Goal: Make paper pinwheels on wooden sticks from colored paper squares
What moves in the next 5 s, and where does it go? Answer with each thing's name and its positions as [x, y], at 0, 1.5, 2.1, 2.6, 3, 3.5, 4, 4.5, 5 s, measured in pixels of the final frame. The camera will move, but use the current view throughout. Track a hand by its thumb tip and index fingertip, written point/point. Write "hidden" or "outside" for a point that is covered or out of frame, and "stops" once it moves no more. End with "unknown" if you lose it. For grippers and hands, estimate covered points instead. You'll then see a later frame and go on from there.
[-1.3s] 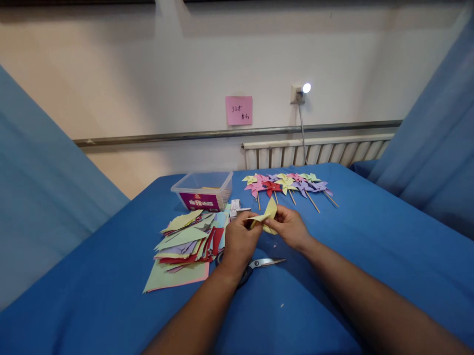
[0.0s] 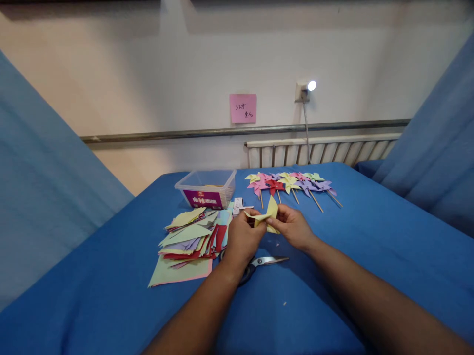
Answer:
yellow paper pinwheel: [269, 216] [272, 214] [272, 214] [266, 207] [262, 206] [256, 212] [266, 220] [276, 236] hidden
left hand: [266, 223]/[263, 219] [269, 218]/[265, 215] [269, 218]/[261, 210] [273, 220]/[273, 212] [271, 216]/[266, 210] [259, 211]/[257, 213] [272, 220]/[269, 218] [279, 236]/[279, 230] [272, 221]/[275, 224]
right hand: [265, 220]/[268, 217] [267, 216]/[266, 212] [268, 214]/[270, 212] [274, 213]/[272, 214] [267, 223]/[262, 212] [268, 223]/[263, 211] [268, 217]/[272, 213] [223, 182]/[219, 181] [202, 186]/[208, 189]

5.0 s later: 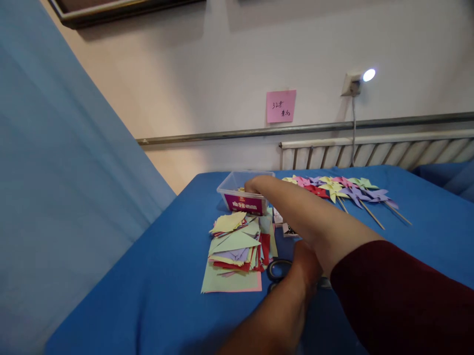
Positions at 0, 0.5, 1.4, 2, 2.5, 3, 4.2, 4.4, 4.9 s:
yellow paper pinwheel: hidden hidden [312, 224] [315, 223] [319, 224] stops
wooden stick: hidden [241, 177] [345, 249] [339, 265] [338, 267] [339, 268] [335, 265] stops
right hand: [241, 185]/[247, 188] [244, 190]/[244, 187] [335, 228]/[321, 220] [330, 236]/[327, 239] [329, 239]/[329, 241] stops

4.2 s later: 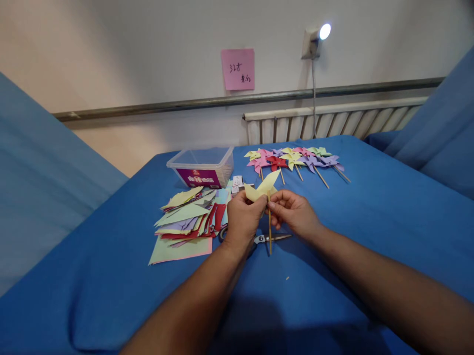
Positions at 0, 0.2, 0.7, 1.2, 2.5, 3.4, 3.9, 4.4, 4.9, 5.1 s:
yellow paper pinwheel: [263, 191] [263, 192] [263, 191] [264, 190] [265, 192] [264, 193] [272, 198] stops
left hand: [269, 196]/[263, 197] [268, 197]/[262, 199] [267, 197]/[262, 199] [265, 197]/[261, 199] [270, 199]/[261, 190] [270, 197]/[260, 188] [280, 201]/[269, 191] stops
right hand: [266, 204]/[270, 205] [266, 204]/[270, 206] [265, 205]/[270, 206] [265, 205]/[271, 207] [266, 202]/[274, 207] [270, 205]/[272, 207] [275, 196]/[280, 200] stops

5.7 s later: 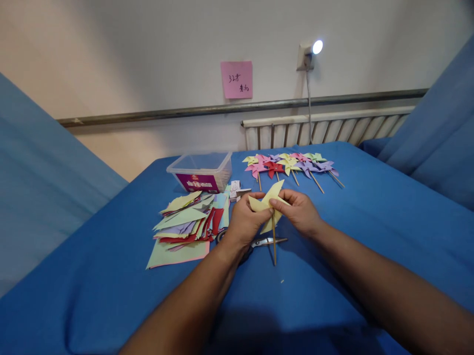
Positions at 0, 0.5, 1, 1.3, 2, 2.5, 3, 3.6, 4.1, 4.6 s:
yellow paper pinwheel: [270, 204] [250, 190] [263, 180] [257, 187] [263, 199] [265, 204] stops
wooden stick: [274, 235] [261, 214] [269, 212] [265, 218] [260, 235] [262, 239] [262, 237] [255, 234] stops
left hand: [276, 209]/[264, 197] [255, 194]/[241, 187] [250, 189]/[239, 182] [254, 190]/[251, 189] [264, 198]/[264, 195] [268, 202]/[268, 196] [268, 202]/[269, 196] [268, 202]/[266, 195] [270, 201]/[263, 197] [272, 201]/[264, 201]
right hand: [269, 201]/[276, 207] [257, 213]/[265, 213] [266, 203]/[266, 205] [261, 210]/[261, 213] [269, 202]/[267, 198] [275, 197]/[272, 197] [276, 195]/[272, 193] [282, 187]/[275, 190] [273, 201]/[266, 189] [270, 199]/[271, 188]

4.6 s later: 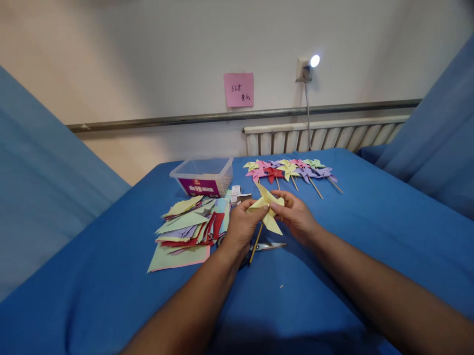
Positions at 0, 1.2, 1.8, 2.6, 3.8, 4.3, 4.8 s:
yellow paper pinwheel: [267, 206] [268, 208] [261, 206] [258, 203] [255, 200] [250, 198] [266, 184]
wooden stick: [257, 239] [262, 242] [271, 237] [266, 231] [263, 228] [257, 226] [270, 205]
left hand: [272, 206]/[265, 206] [271, 207]/[266, 209] [264, 205]/[261, 201] [260, 202]/[256, 200] [256, 199]/[252, 199] [253, 197]/[247, 199] [245, 194]/[242, 193]
right hand: [271, 204]/[271, 193] [269, 208]/[267, 207] [263, 217]/[268, 196] [266, 210]/[269, 203] [258, 223]/[263, 224] [252, 229]/[260, 228] [267, 202]/[271, 210]

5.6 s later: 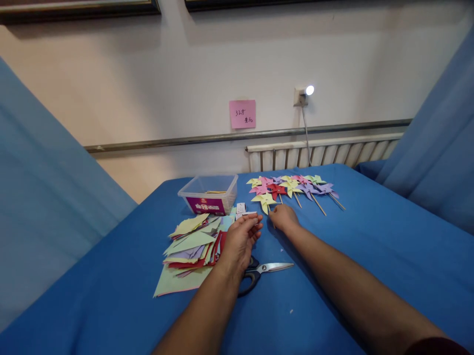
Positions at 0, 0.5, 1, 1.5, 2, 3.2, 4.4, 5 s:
yellow paper square with slits: [189, 225] [189, 225] [189, 225] [189, 225] [189, 225] [197, 220] [252, 219] [262, 217]
left hand: [260, 219]/[257, 215] [262, 221]/[260, 217] [265, 224]/[263, 219] [272, 227]/[270, 225] [261, 221]/[260, 219] [201, 225]/[197, 232] [248, 216]/[241, 214] [262, 220]/[262, 211]
right hand: [272, 214]/[272, 219] [270, 213]/[272, 215] [269, 212]/[271, 215] [269, 213]/[271, 217] [266, 225]/[270, 235] [257, 242]/[259, 247] [264, 219]/[262, 220] [271, 216]/[268, 215]

